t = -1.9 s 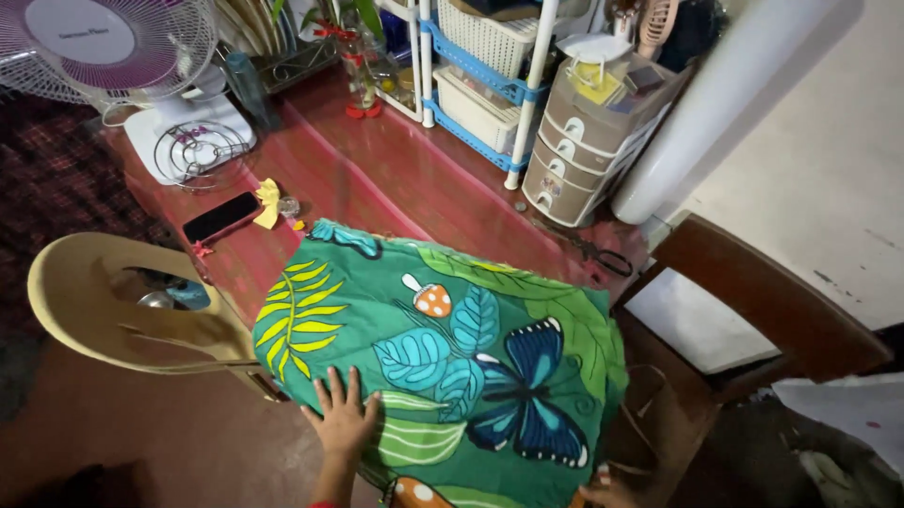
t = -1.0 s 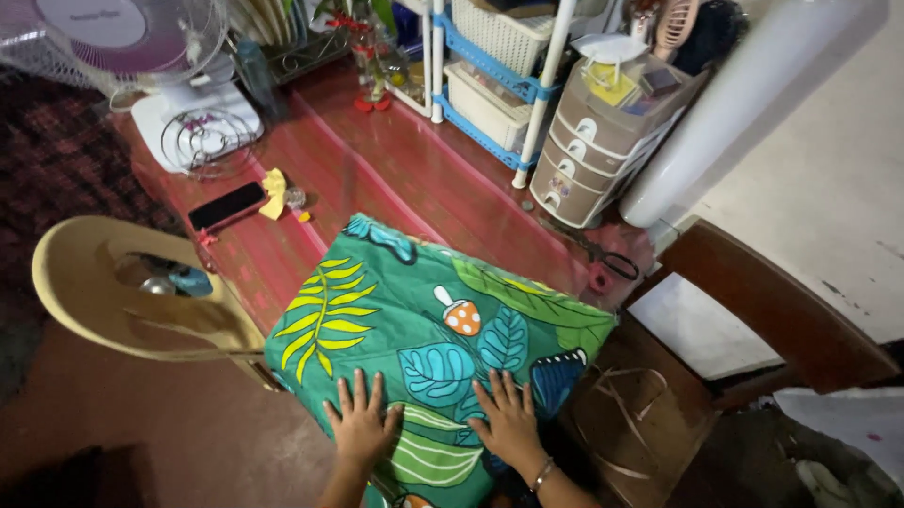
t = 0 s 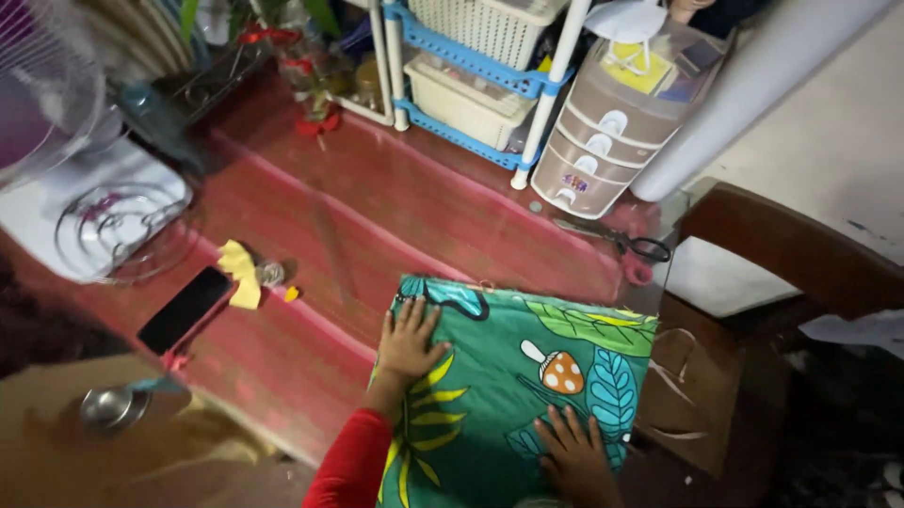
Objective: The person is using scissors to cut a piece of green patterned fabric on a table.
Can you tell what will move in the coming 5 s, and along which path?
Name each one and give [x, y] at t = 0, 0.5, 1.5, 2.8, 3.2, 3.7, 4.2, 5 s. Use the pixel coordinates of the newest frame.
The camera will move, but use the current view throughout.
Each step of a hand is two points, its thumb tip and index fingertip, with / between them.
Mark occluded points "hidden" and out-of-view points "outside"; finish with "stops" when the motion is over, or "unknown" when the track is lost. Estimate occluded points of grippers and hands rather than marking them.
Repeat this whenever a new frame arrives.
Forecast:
green leaf-patterned fabric: [508, 402] [494, 390] [496, 388] outside [347, 340] [398, 298] [417, 316] [418, 387]
left hand: [452, 343]/[440, 302] [420, 318]/[402, 291] [389, 421]/[376, 401] outside [353, 167]/[370, 150] [454, 246]/[443, 229] [524, 355]/[514, 315] outside/[398, 496]
right hand: [535, 453]/[532, 415] [493, 456]/[491, 415] [409, 308]/[406, 308] outside [596, 470]/[604, 488] [602, 446]/[607, 455] [533, 431]/[542, 395] [528, 452]/[531, 413]

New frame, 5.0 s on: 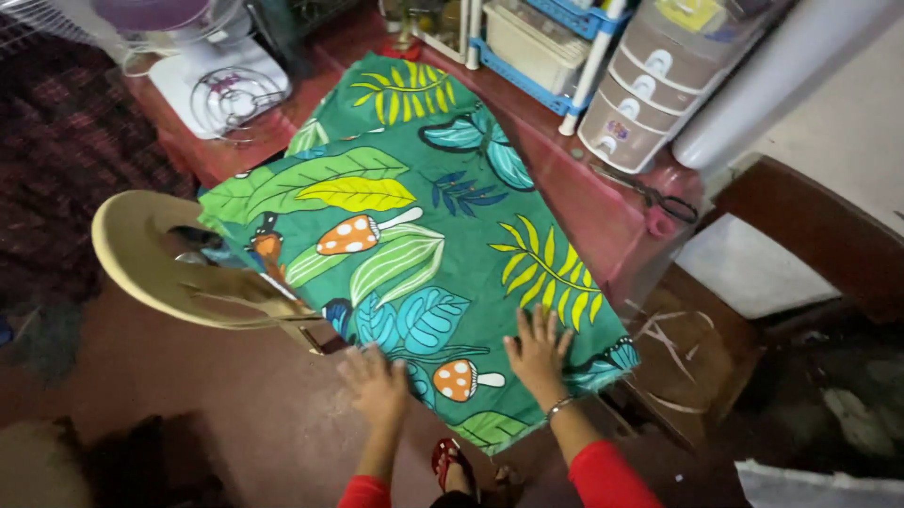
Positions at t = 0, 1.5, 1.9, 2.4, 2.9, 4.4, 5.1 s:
green leaf-patterned fabric: [417, 254] [445, 224] [446, 221] [453, 238] [478, 244] [491, 261] [482, 257]
scissors with black and pink handles: [647, 195] [647, 195] [647, 195] [647, 195] [648, 206] [709, 362] [719, 350]
left hand: [405, 361]/[381, 343] [444, 329]/[420, 307] [464, 332]/[429, 312] [497, 354]/[463, 327] [603, 364]/[567, 334] [649, 319]/[641, 313] [653, 319]/[644, 291]
right hand: [500, 339]/[511, 307] [460, 328]/[452, 299] [598, 271]/[614, 243] [624, 289]/[628, 259] [655, 234]/[661, 229] [735, 366]/[723, 397] [740, 346]/[737, 383]

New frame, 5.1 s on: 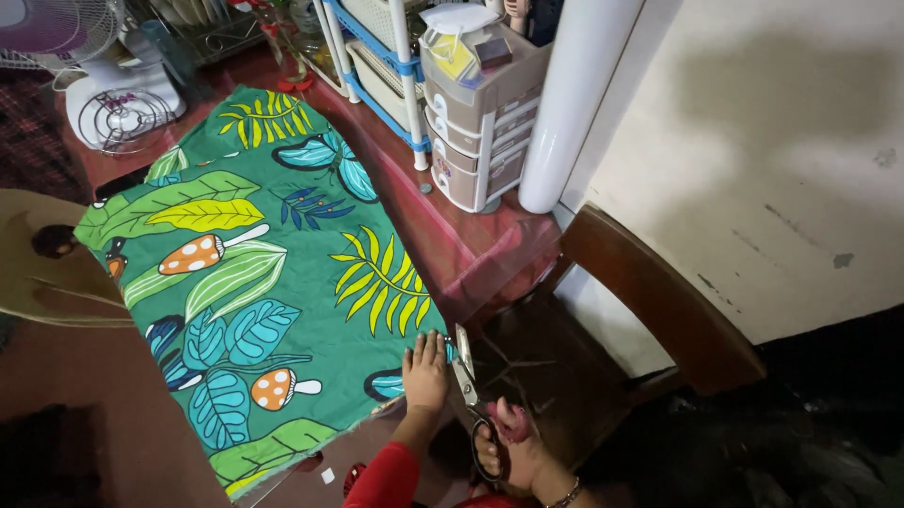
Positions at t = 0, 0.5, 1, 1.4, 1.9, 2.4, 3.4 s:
green leaf-patterned fabric: [257, 279] [258, 275] [261, 278] [266, 277] [272, 272] [270, 268] [278, 257]
scissors with black and pink handles: [473, 398] [469, 397] [463, 385] [460, 375] [449, 337] [432, 309] [396, 227]
left hand: [446, 359]/[442, 329] [446, 360]/[439, 331] [445, 364]/[436, 332] [444, 360]/[436, 330] [434, 359]/[433, 326] [429, 358]/[425, 332] [432, 378]/[442, 377]
right hand: [503, 396]/[485, 435] [496, 393]/[483, 429] [491, 377]/[474, 414] [479, 371]/[473, 401] [465, 335]/[461, 362] [447, 304]/[444, 329] [410, 225]/[411, 246]

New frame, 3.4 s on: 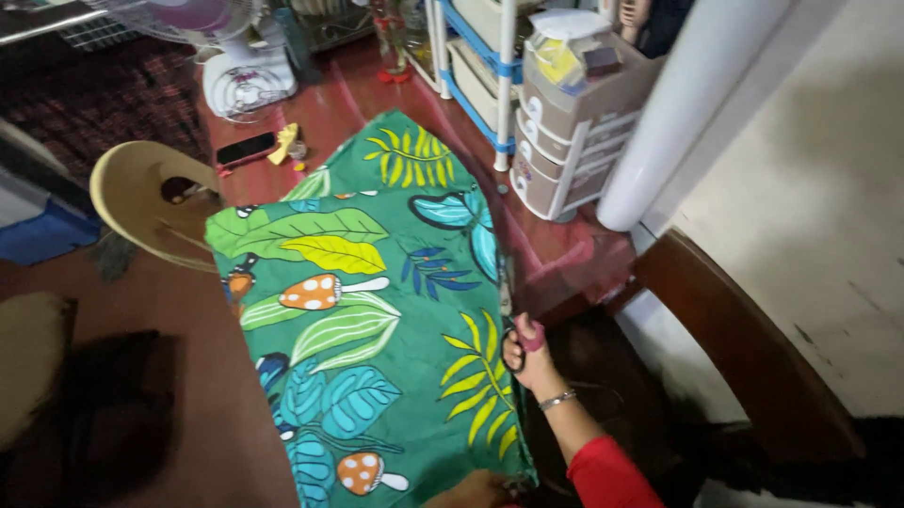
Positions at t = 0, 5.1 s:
left hand: [511, 494]/[522, 493] [207, 327]/[238, 326]

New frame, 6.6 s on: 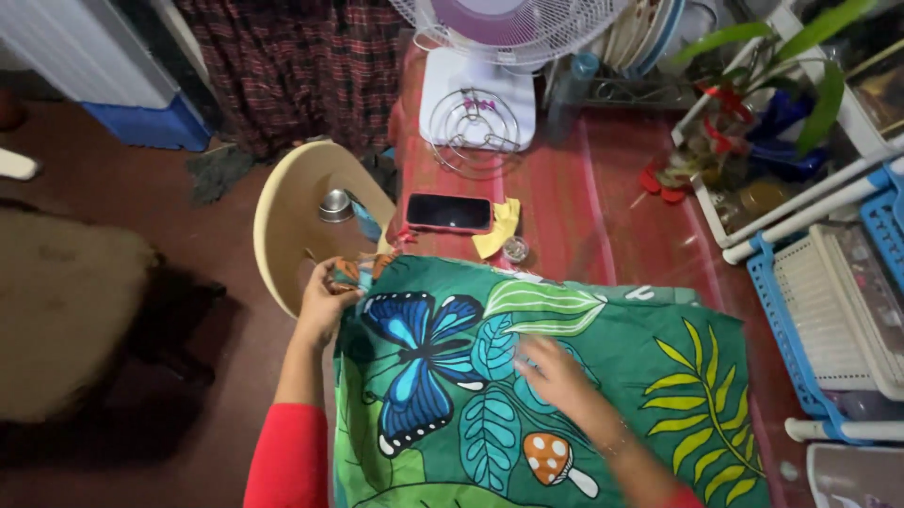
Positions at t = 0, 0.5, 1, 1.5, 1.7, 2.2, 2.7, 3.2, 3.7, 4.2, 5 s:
green leaf-patterned fabric: [537, 402] [515, 424] [518, 457] [523, 491] [520, 490] [511, 464] [493, 451] [487, 464] [485, 464] [490, 479] [497, 468]
left hand: [366, 293]/[341, 257] [362, 305]/[342, 260] [358, 305]/[362, 304] [365, 312]/[372, 313] [365, 314]/[376, 318] [314, 475]/[342, 431] [291, 487]/[306, 470] outside/[275, 496] outside outside [317, 466]/[311, 442]
right hand: [512, 365]/[512, 353] [382, 282]/[379, 268] [388, 302]/[415, 300] [367, 312]/[392, 304] [372, 301]/[375, 285] [413, 214]/[415, 215] [425, 194]/[426, 195] [412, 189]/[410, 189] [416, 187]/[415, 188] [428, 193]/[432, 193] [642, 395]/[645, 366]

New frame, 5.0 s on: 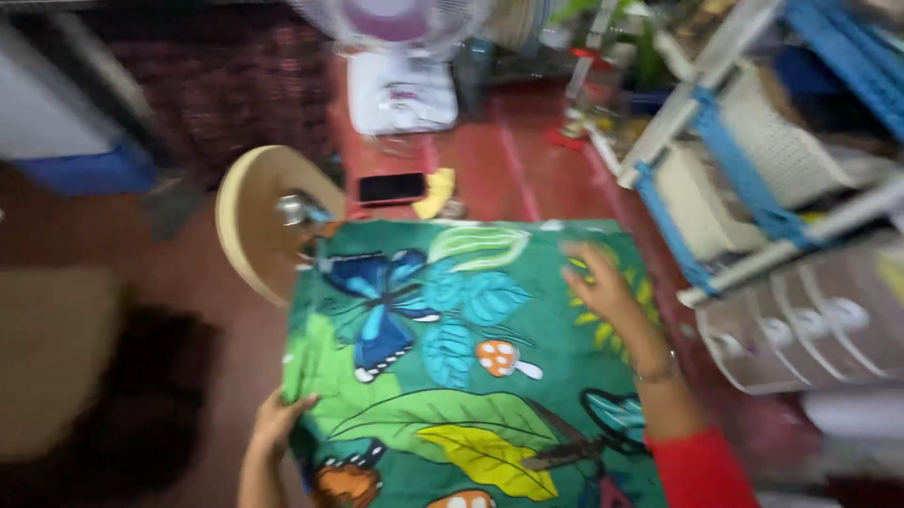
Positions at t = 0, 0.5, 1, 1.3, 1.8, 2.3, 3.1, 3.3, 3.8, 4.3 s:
green leaf-patterned fabric: [473, 374] [478, 358] [492, 352] [504, 350] [503, 318] [510, 320] [511, 313] [503, 314] [499, 333] [511, 323]
left hand: [319, 396]/[310, 384] [318, 376]/[297, 373] [367, 353]/[356, 352] [456, 378]/[442, 343] unknown
right hand: [564, 270]/[563, 248] [642, 458]/[657, 431] [639, 443]/[658, 415] [642, 398]/[661, 378] [602, 262]/[609, 243] [603, 236]/[611, 216] [506, 300]/[498, 276] [522, 246]/[517, 224] [528, 208]/[531, 187] [523, 257]/[521, 246]

